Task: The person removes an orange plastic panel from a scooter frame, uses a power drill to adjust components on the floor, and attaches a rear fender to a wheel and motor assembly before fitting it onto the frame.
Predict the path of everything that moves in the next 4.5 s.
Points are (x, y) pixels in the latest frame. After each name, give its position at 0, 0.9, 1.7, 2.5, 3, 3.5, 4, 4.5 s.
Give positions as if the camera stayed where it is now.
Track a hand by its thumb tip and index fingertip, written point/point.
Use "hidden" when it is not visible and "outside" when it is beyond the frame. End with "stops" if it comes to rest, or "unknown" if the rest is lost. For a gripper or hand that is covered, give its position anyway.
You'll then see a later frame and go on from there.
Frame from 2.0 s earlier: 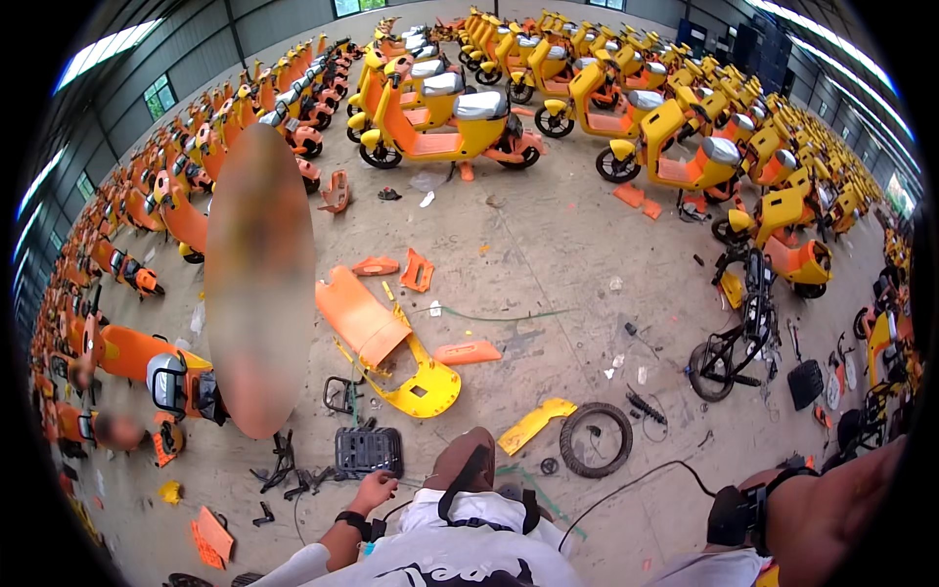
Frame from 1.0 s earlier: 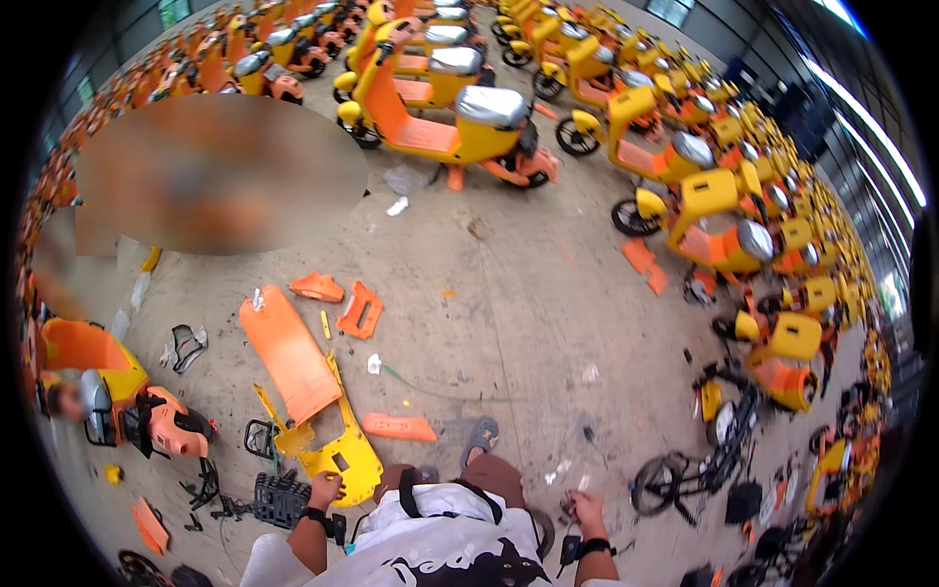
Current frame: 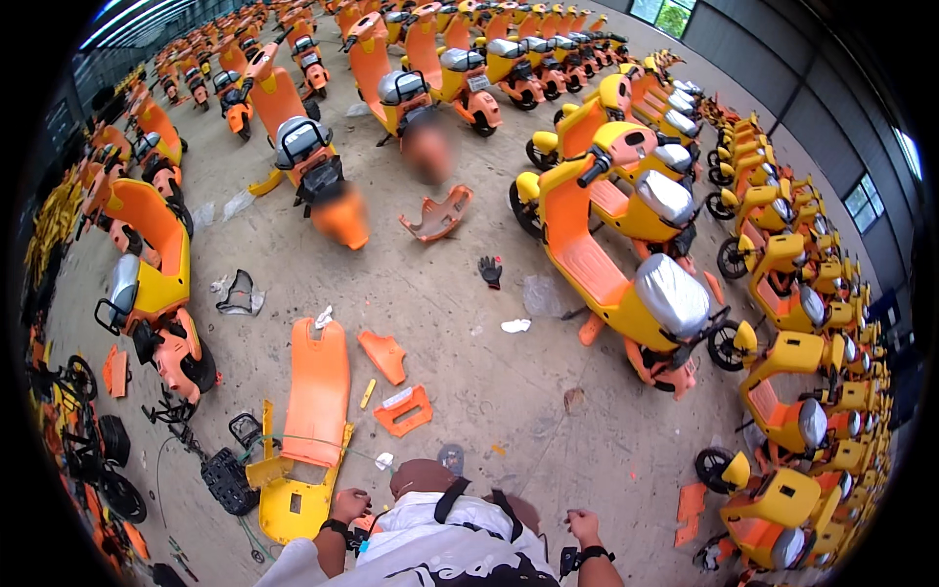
orange rear fender with sticker: (439, 216) (439, 216) (439, 216) (452, 210) (468, 148) (466, 137) (431, 148) (384, 175)
left hand: (367, 496)/(367, 494) (422, 396)/(418, 397) (349, 277)/(351, 280) (389, 330)/(396, 335) (359, 237)/(359, 239) (360, 156)/(357, 154) (395, 122)/(389, 123) (375, 152)/(375, 162)
right hand: (572, 512)/(568, 511) (556, 304)/(555, 307) (457, 216)/(459, 220) (434, 201)/(438, 203) (488, 92)/(487, 99) (482, 80)/(483, 85) (436, 114)/(438, 116) (397, 159)/(398, 160)

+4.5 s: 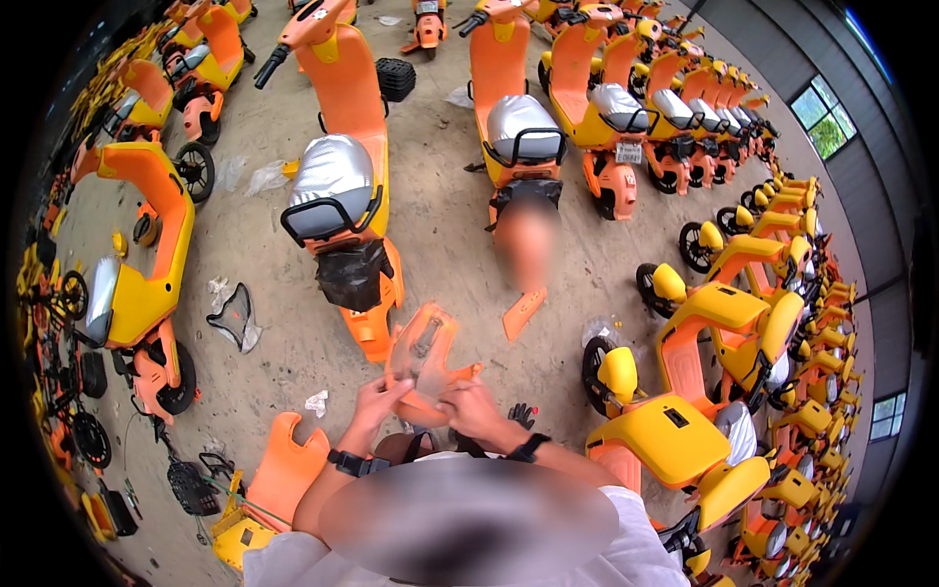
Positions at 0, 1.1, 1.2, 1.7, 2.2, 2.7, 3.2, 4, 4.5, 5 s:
orange rear fender with sticker: (424, 361) (335, 555) (352, 579) outside outside outside outside outside hidden hidden
left hand: (410, 381)/(408, 378) outside outside outside outside outside outside unknown
right hand: (442, 407)/(445, 403) (612, 262)/(609, 263) (572, 309)/(574, 305) (389, 510)/(386, 505) (388, 535)/(383, 529) (332, 581)/(335, 579) outside outside (159, 567)/(160, 565) unknown

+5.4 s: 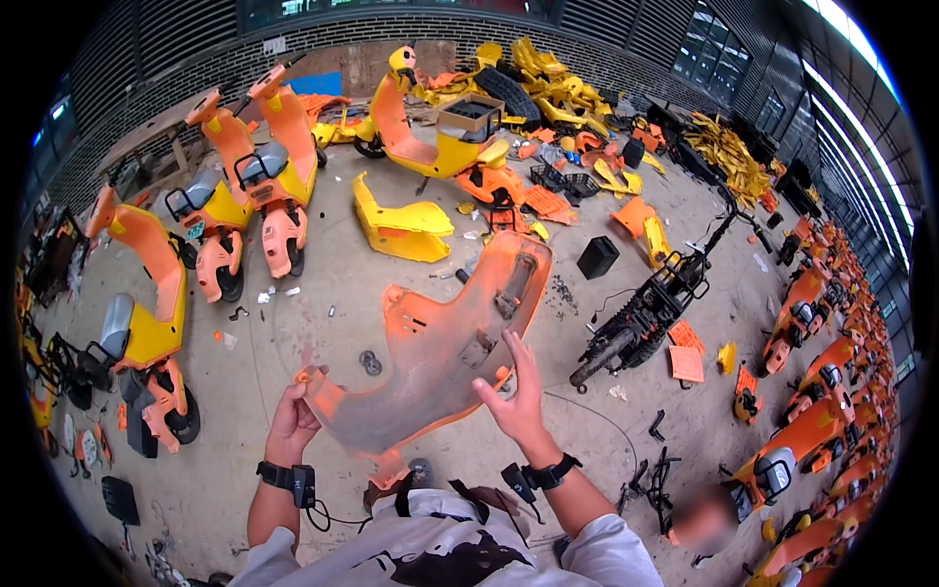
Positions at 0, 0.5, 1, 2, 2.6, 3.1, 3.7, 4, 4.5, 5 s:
orange rear fender with sticker: (440, 352) (462, 343) (544, 315) (600, 356) (598, 387) (584, 366) (589, 326) (607, 310) (605, 311) (641, 322)
left hand: (301, 381)/(323, 368) (377, 269)/(397, 276) (468, 300)/(467, 275) (475, 316)/(476, 299) (591, 417)/(594, 348) (592, 395)/(584, 339) (583, 351)/(572, 308) (603, 332)/(588, 294) (613, 298)/(591, 278) (632, 310)/(604, 298)
right hand: (476, 382)/(508, 335) (534, 342)/(531, 336) (577, 335)/(549, 329) (610, 389)/(592, 378) (601, 413)/(591, 398) (599, 409)/(590, 404) (643, 431)/(639, 427) (654, 400)/(650, 398) (642, 350)/(629, 356) (671, 356)/(655, 352)

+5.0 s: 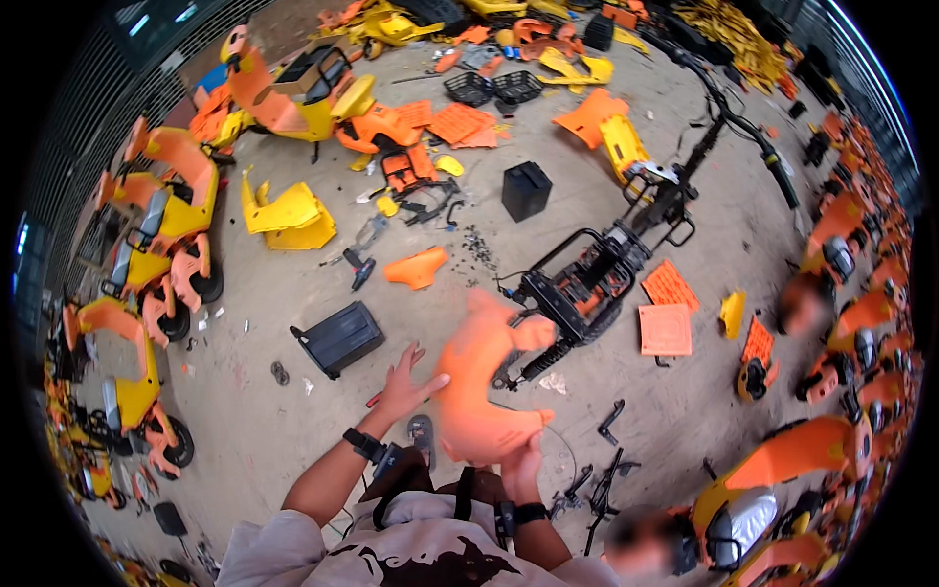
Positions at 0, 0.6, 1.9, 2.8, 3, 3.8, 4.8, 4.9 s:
orange rear fender with sticker: (481, 382) (483, 398) (465, 354) (468, 359) (464, 358) (480, 372) (499, 365) (497, 365)
left hand: (440, 381)/(410, 349) (412, 429)/(419, 441) (388, 395)/(395, 392) (408, 424)/(412, 419) (402, 428)/(408, 425) (449, 449)/(449, 442) (435, 411)/(437, 409) (436, 410)/(437, 409)
right hand: (540, 432)/(518, 418) (504, 438)/(495, 423) (545, 371)/(556, 356) (539, 365)/(550, 358) (540, 363)/(548, 358) (553, 352)/(562, 353) (541, 373)/(537, 372) (537, 381)/(536, 380)

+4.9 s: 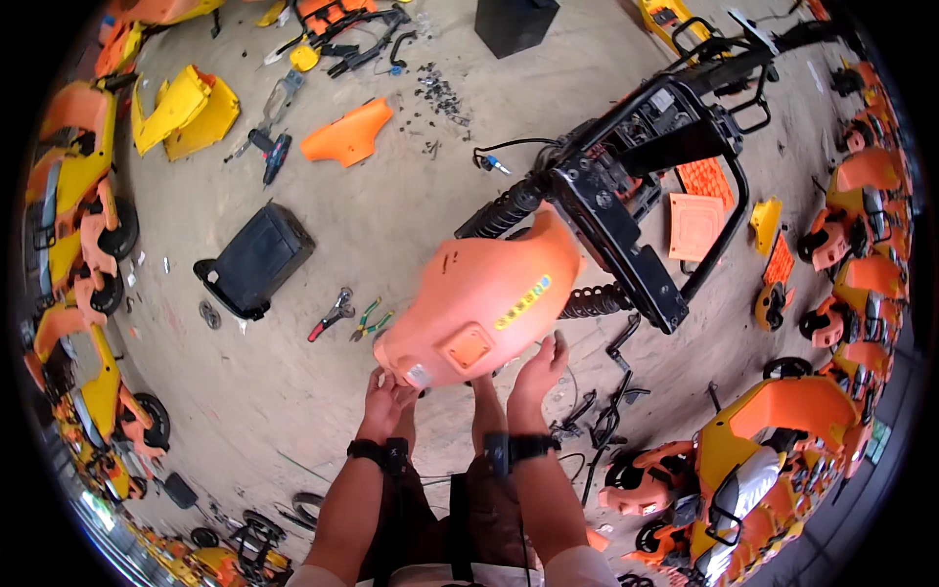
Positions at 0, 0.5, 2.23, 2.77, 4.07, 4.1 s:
left hand: (390, 372)/(392, 366) (384, 372)/(387, 375) (340, 419)/(345, 416) (323, 497)/(328, 492) (381, 517)/(384, 517) (382, 520)/(386, 520)
right hand: (549, 339)/(545, 330) (551, 408)/(544, 396) unknown

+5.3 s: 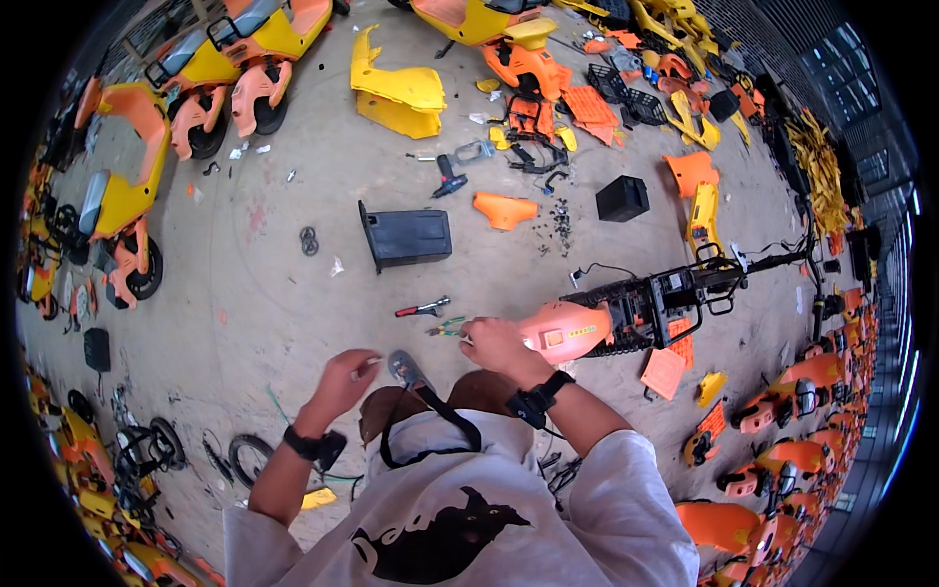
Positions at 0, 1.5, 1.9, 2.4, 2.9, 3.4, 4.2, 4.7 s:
small orange plastic cover panel: (505, 210) (505, 210) (505, 210) (505, 210) (505, 210) (513, 201) (505, 127) (491, 121)
left hand: (379, 373)/(378, 359) (446, 132)/(453, 133) (402, 178)/(399, 183) (468, 139)/(466, 140) (507, 164)/(515, 169) (516, 183)/(525, 183) (491, 138)/(494, 122) (448, 168)/(463, 167)
right hand: (467, 346)/(470, 339) (561, 331)/(559, 335) (585, 298)/(578, 300) (583, 224)/(575, 223) (555, 231)/(549, 229) (552, 231)/(549, 231) (554, 235)/(554, 234) (547, 230)/(544, 231)

